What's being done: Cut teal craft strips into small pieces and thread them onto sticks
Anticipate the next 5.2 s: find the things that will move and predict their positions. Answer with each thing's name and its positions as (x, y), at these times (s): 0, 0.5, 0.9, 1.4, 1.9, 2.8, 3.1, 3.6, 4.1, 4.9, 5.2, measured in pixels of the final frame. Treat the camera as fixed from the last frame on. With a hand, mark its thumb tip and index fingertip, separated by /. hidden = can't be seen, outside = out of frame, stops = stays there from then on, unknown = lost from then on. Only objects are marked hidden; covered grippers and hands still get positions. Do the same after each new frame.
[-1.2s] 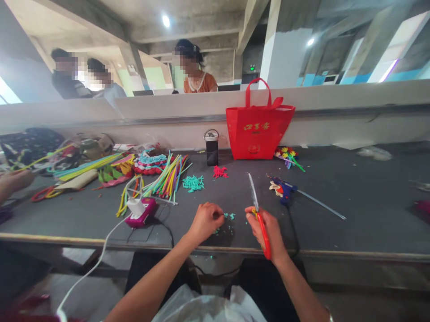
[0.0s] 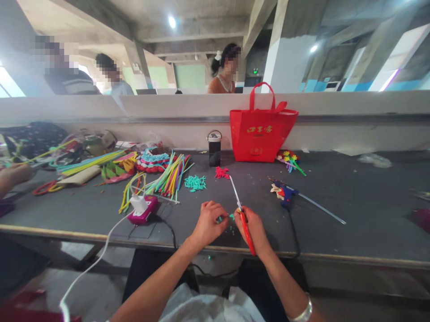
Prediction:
red and yellow scissors: (243, 216) (241, 216) (241, 216) (238, 251) (235, 255) (246, 238) (245, 227) (246, 229) (243, 241) (235, 260) (236, 260)
small teal pipe cleaner piece: (230, 216) (231, 216) (231, 217) (216, 208) (221, 215) (227, 224) (228, 226) (230, 228) (221, 222) (222, 218) (222, 218)
left hand: (227, 218)/(228, 221) (229, 218)/(230, 222) (229, 219)/(231, 221) (216, 212)/(217, 216) (220, 218)/(222, 221) (221, 222)/(221, 232) (227, 229)/(225, 236) (228, 230)/(229, 233) (222, 225)/(222, 229) (221, 221)/(223, 227) (222, 222)/(224, 229)
right hand: (236, 212)/(236, 217) (235, 214)/(234, 217) (235, 214)/(234, 217) (233, 247)/(234, 233) (232, 251)/(232, 247) (234, 231)/(231, 232) (232, 223)/(229, 226) (233, 225)/(231, 230) (233, 237)/(231, 236) (235, 258)/(233, 253) (235, 259)/(231, 254)

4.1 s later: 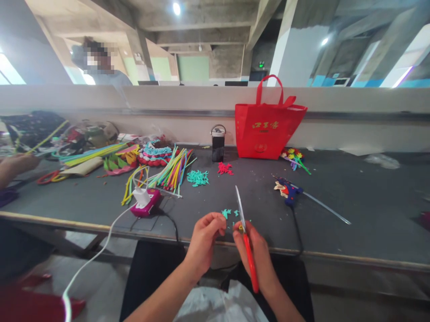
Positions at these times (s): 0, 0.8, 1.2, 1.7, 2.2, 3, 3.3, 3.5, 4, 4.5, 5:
red and yellow scissors: (246, 237) (237, 256) (238, 255) (237, 255) (251, 229) (250, 226) (245, 238) (238, 254) stops
small teal pipe cleaner piece: (225, 217) (226, 214) (226, 214) (225, 214) (231, 221) (235, 226) (225, 215) stops
left hand: (226, 221)/(225, 224) (225, 216)/(227, 223) (226, 217)/(227, 224) (226, 218)/(228, 224) (230, 225)/(229, 231) (235, 229)/(233, 232) (226, 221)/(226, 226) stops
right hand: (236, 233)/(234, 232) (237, 253)/(235, 248) (237, 254)/(233, 249) (236, 255)/(232, 250) (238, 225)/(234, 226) (237, 221)/(234, 227) (236, 233)/(234, 233) (235, 251)/(234, 245) (237, 256)/(235, 250) (238, 255)/(235, 254) (237, 254)/(237, 253)

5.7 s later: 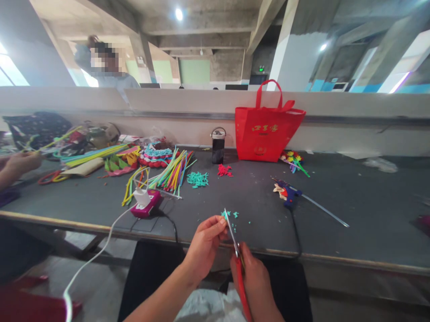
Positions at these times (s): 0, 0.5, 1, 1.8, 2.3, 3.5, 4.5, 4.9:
red and yellow scissors: (237, 258) (255, 238) (262, 216) (250, 211) (238, 206) (244, 211) (236, 248) (237, 249)
small teal pipe cleaner piece: (225, 216) (217, 202) (196, 178) hidden hidden hidden hidden hidden
small teal pipe cleaner piece: hidden hidden hidden hidden (229, 207) (220, 197) (223, 208) (224, 207)
left hand: (227, 222)/(226, 228) (217, 206)/(216, 211) (195, 185)/(198, 181) (222, 215)/(223, 216) (223, 211)/(228, 211) (219, 203)/(220, 206) (223, 214)/(225, 217) (225, 213)/(226, 217)
right hand: (235, 256)/(233, 255) (243, 233)/(243, 241) (251, 211)/(251, 217) (240, 211)/(238, 214) (233, 208)/(231, 210) (236, 213)/(235, 213) (235, 244)/(234, 243) (239, 248)/(234, 243)

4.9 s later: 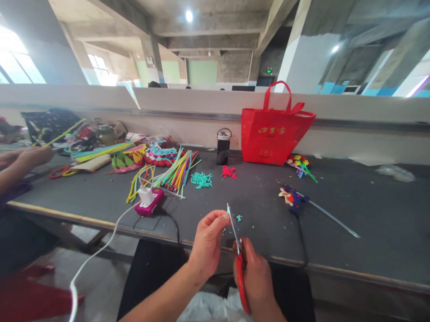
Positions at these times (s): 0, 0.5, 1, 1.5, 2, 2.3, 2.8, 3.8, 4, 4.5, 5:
red and yellow scissors: (239, 254) (244, 245) (255, 227) (253, 229) (238, 260) (235, 260) (236, 260) (253, 227) (254, 227) (240, 253) (235, 256)
small teal pipe cleaner piece: (228, 210) (232, 218) (236, 229) (236, 229) (223, 214) (223, 214) (223, 215) (235, 225) (235, 226) (224, 211) (223, 212)
left hand: (229, 216)/(230, 221) (232, 223)/(233, 228) (235, 233)/(237, 239) (234, 233)/(238, 237) (222, 218)/(223, 230) (224, 220)/(223, 229) (224, 220)/(225, 230) (235, 231)/(236, 233) (234, 231)/(236, 235) (223, 217)/(224, 223) (223, 218)/(224, 224)
right hand: (242, 253)/(236, 247) (238, 239)/(234, 242) (240, 224)/(236, 227) (239, 224)/(236, 229) (230, 253)/(233, 248) (229, 254)/(232, 247) (232, 255)/(232, 251) (239, 223)/(236, 228) (237, 222)/(235, 229) (233, 248)/(233, 244) (232, 251)/(233, 248)

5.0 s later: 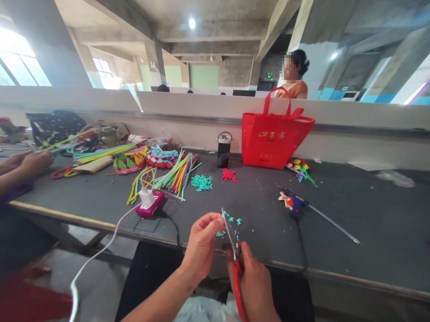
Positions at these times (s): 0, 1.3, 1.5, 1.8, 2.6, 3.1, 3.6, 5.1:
red and yellow scissors: (235, 259) hidden hidden (261, 229) (250, 216) (249, 215) (254, 215) (241, 246)
small teal pipe cleaner piece: (224, 215) (214, 194) (206, 187) hidden hidden hidden hidden hidden
small teal pipe cleaner piece: hidden hidden hidden hidden (239, 213) (240, 215) (240, 215) (228, 209)
left hand: (224, 220)/(224, 227) (212, 198)/(212, 200) (204, 189)/(206, 189) (215, 200)/(217, 199) (235, 215)/(237, 215) (238, 215)/(239, 215) (224, 216)/(227, 217) (229, 216)/(229, 216)

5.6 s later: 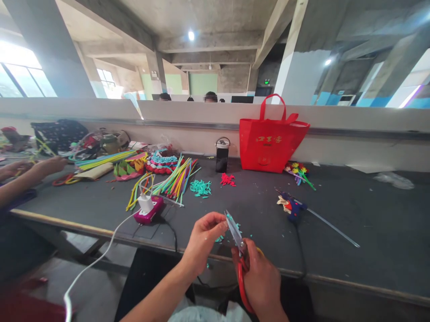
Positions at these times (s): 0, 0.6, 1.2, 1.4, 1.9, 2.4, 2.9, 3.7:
red and yellow scissors: (241, 254) (242, 255) (242, 256) (251, 255) (255, 237) (247, 250) (239, 263) (240, 263)
small teal pipe cleaner piece: (229, 218) (229, 220) (229, 222) (227, 222) (237, 238) (236, 232) stops
left hand: (229, 223)/(229, 225) (229, 228)/(229, 228) (231, 227)/(230, 228) (228, 228)/(229, 229) (236, 240)/(237, 242) (234, 237)/(233, 241) (232, 233)/(231, 239) (235, 233)/(233, 239)
right hand: (238, 250)/(242, 244) (237, 252)/(243, 245) (243, 254)/(243, 251) (243, 246)/(243, 246) (241, 235)/(238, 238) unknown

